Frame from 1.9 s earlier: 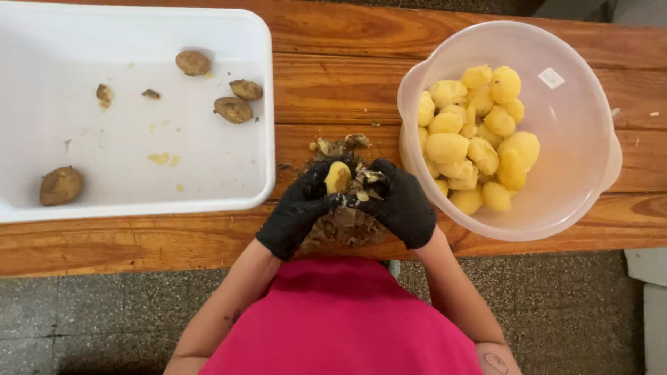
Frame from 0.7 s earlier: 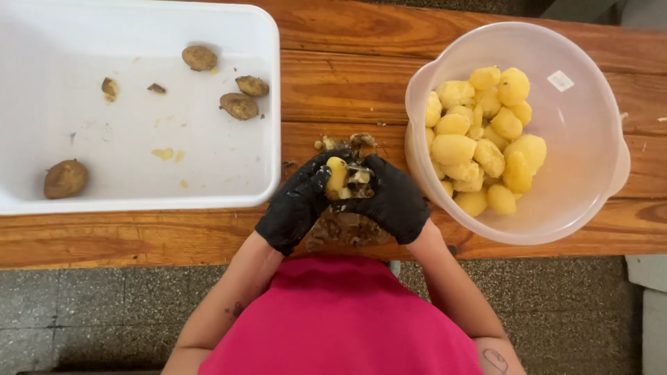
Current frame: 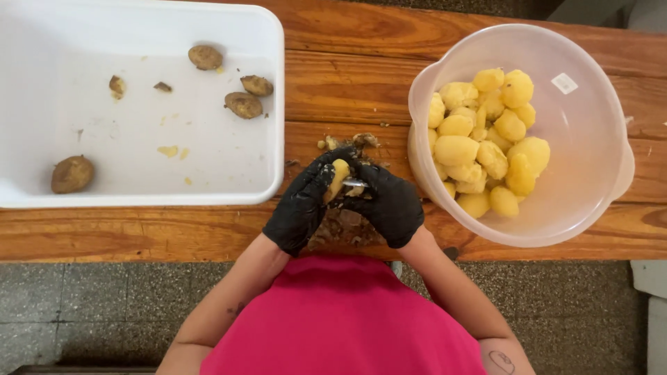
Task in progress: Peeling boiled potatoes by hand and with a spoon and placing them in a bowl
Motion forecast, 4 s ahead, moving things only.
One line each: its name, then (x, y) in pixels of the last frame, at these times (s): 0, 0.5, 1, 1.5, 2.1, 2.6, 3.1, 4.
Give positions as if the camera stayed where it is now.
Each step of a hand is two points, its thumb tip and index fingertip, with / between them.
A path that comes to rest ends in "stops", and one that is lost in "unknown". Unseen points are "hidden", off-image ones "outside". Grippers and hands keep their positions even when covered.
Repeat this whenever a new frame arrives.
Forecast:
small oval peeled potato: (337, 178) (333, 181) (327, 173) (329, 178) (326, 181) (326, 177) (321, 176) (336, 168)
metal spoon with orange handle: (355, 183) (362, 176) (354, 185) (346, 198) (341, 199) (338, 201) (380, 185) (358, 182)
left hand: (330, 164)/(341, 148) (335, 161)/(344, 147) (318, 151)/(330, 140) (333, 165)/(334, 149) (321, 164)/(327, 148) (332, 162)/(336, 145) (326, 169)/(321, 160) (339, 162)/(339, 145)
right hand: (336, 198)/(346, 166) (343, 199)/(349, 176) (337, 206)/(344, 183) (333, 203)/(343, 182) (329, 206)/(341, 191) (332, 206)/(338, 192) (365, 195)/(370, 163) (349, 187)/(359, 173)

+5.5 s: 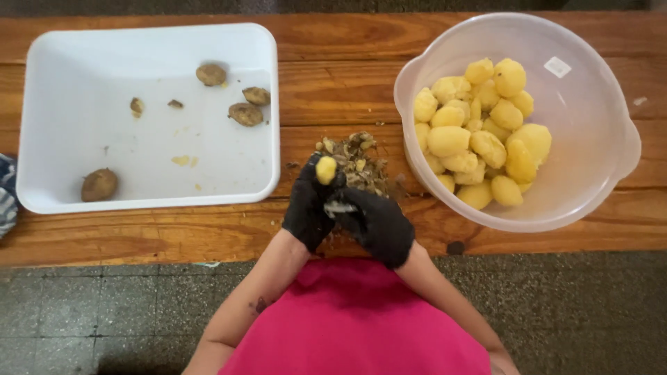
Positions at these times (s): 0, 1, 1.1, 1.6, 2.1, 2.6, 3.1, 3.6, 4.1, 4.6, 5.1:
small oval peeled potato: (326, 170) (329, 174) (327, 179) (319, 162) (492, 105) stops
metal spoon with orange handle: (340, 208) (355, 185) (372, 171) (372, 193) (381, 189) (402, 221) (420, 200) (337, 194) (285, 185) (255, 186) (241, 188)
left hand: (331, 160)/(334, 163) (306, 143)/(332, 153) (301, 141)/(313, 174) (297, 139)/(327, 137) (461, 141)/(481, 99) (379, 190)/(372, 165) (354, 170)/(372, 161) (279, 230)/(288, 200) (242, 212)/(252, 201) (228, 211)/(238, 193) (220, 208)/(226, 192)
right hand: (333, 216)/(334, 193) (341, 189)/(350, 170) (355, 183)/(368, 161) (354, 203)/(350, 180) (388, 205)/(389, 176) (386, 212)/(378, 191) (436, 209)/(434, 190) (329, 218)/(334, 182) (311, 177)/(315, 170) (270, 175)/(274, 165) (244, 201)/(248, 180)

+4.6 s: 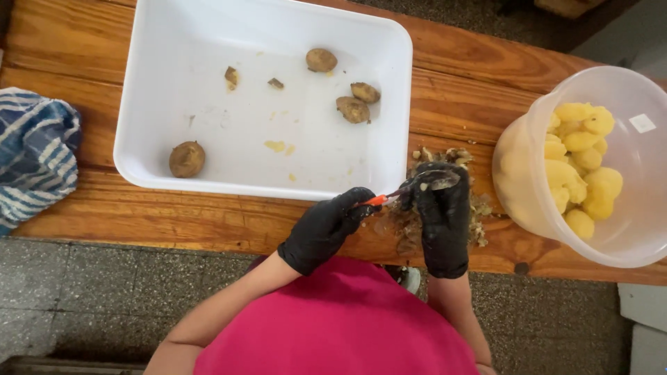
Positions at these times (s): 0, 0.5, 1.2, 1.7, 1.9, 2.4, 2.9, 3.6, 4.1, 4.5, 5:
large flat oval potato: (187, 159) (187, 159) (319, 179) (445, 198) (461, 213) (500, 214) (501, 195) (475, 191) (487, 193) (476, 186) (472, 186)
metal spoon with orange handle: (404, 192) (404, 195) (465, 196) (508, 233) (490, 210) (489, 206) (480, 211) (475, 202) (482, 209) (464, 212) (468, 213)
left hand: (365, 212)/(374, 195) (372, 210)/(378, 194) (220, 158)/(185, 137) (431, 162)/(448, 182) (461, 194)/(460, 192) (486, 203)/(482, 179) (489, 204)/(486, 179) (466, 187)/(460, 164) (482, 190)/(473, 161) (474, 189)/(461, 155) (465, 186)/(455, 158)
right hand: (429, 185)/(435, 176) (413, 209)/(412, 187) (446, 195)/(444, 197) (510, 205)/(512, 213) (515, 205)/(508, 201) (472, 228)/(486, 196) (474, 215)/(476, 204) (457, 221)/(470, 191) (460, 223)/(472, 203) (452, 221)/(463, 209) (455, 221)/(465, 207)

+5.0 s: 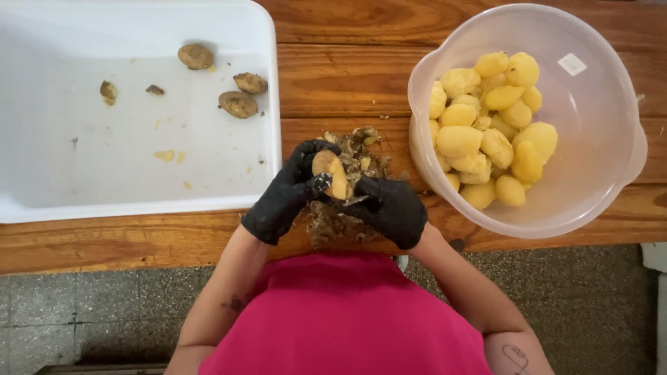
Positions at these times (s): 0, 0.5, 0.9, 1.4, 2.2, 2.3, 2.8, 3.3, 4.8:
metal spoon with orange handle: (357, 199) (362, 189) (366, 183) (375, 179) (353, 191) (359, 190) (346, 194) (352, 188) (360, 180)
left hand: (331, 173)/(326, 143) (338, 187)/(329, 147) (340, 198)/(326, 152) (334, 194)/(318, 158) (329, 163)/(330, 137) (329, 163)/(327, 137) (325, 154)/(322, 140) (318, 156)/(317, 141) (317, 171)/(313, 154)
right hand: (344, 209)/(354, 193) (343, 207)/(355, 184) (347, 206)/(362, 176) (351, 204)/(366, 178) (344, 194)/(352, 182) (343, 191)/(357, 175) (334, 198)/(340, 182) (336, 197)/(349, 181) (343, 194)/(350, 175)

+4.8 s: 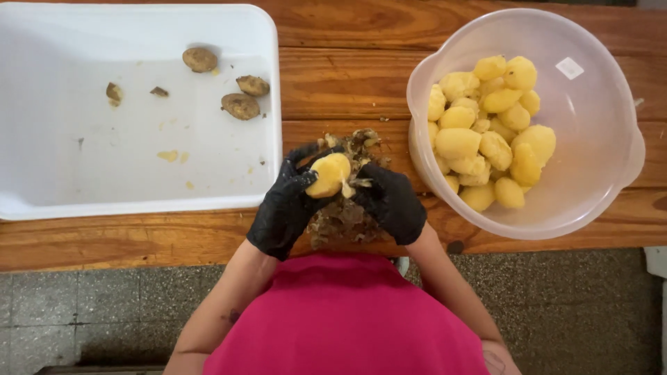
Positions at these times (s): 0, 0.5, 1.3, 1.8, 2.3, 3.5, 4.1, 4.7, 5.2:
large flat oval potato: (328, 175) (331, 165) (333, 162) (335, 171) (342, 182) (341, 180) (342, 178) stops
metal spoon with orange handle: (361, 182) (347, 197) (342, 212) (380, 177) (379, 180) (368, 185) (377, 170) (378, 168) (373, 176)
left hand: (319, 173)/(314, 156) (325, 160)/(322, 129) (316, 155)/(317, 132) (326, 189)/(324, 146) (347, 190)/(349, 156) (349, 186)/(349, 160) (348, 185)/(346, 159) (337, 185)/(342, 161) (337, 186)/(341, 162)
right hand: (344, 196)/(351, 177) (336, 203)/(341, 186) (335, 207)/(340, 191) (367, 199)/(380, 171) (358, 199)/(371, 176) (355, 187)/(364, 172) (354, 191)/(371, 166) (349, 196)/(360, 169) (347, 191)/(355, 171)

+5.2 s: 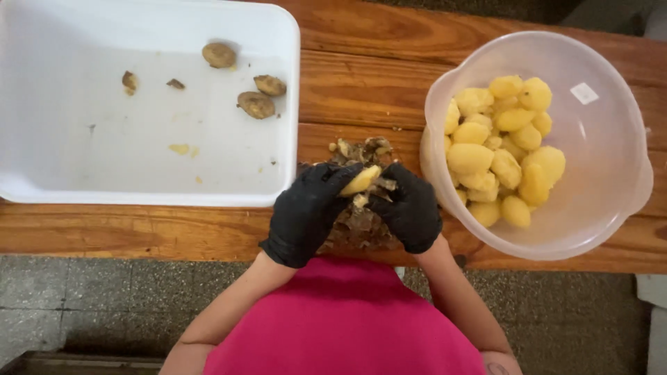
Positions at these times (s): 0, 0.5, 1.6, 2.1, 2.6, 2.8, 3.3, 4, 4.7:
large flat oval potato: (360, 181) (352, 169) (343, 164) (348, 180) (337, 162) (351, 163) (347, 169) (314, 176) (339, 185)
metal spoon with orange handle: (385, 184) (371, 211) (351, 224) (372, 184) (378, 195) (372, 181) (379, 189) (391, 185) (368, 202)
left hand: (350, 193)/(357, 169) (351, 198)/(346, 152) (336, 161)/(337, 149) (344, 159)/(356, 160) (328, 162)/(334, 149) (344, 171)/(339, 152) (339, 162)/(345, 154) (309, 153)/(332, 153) (324, 149)/(350, 153)
right hand: (358, 198)/(367, 179) (371, 216)/(371, 197) (343, 229)/(352, 212) (349, 198)/(364, 171) (362, 214)/(375, 179) (358, 196)/(373, 171) (360, 207)/(374, 175) (373, 194)/(382, 168) (350, 214)/(350, 197)

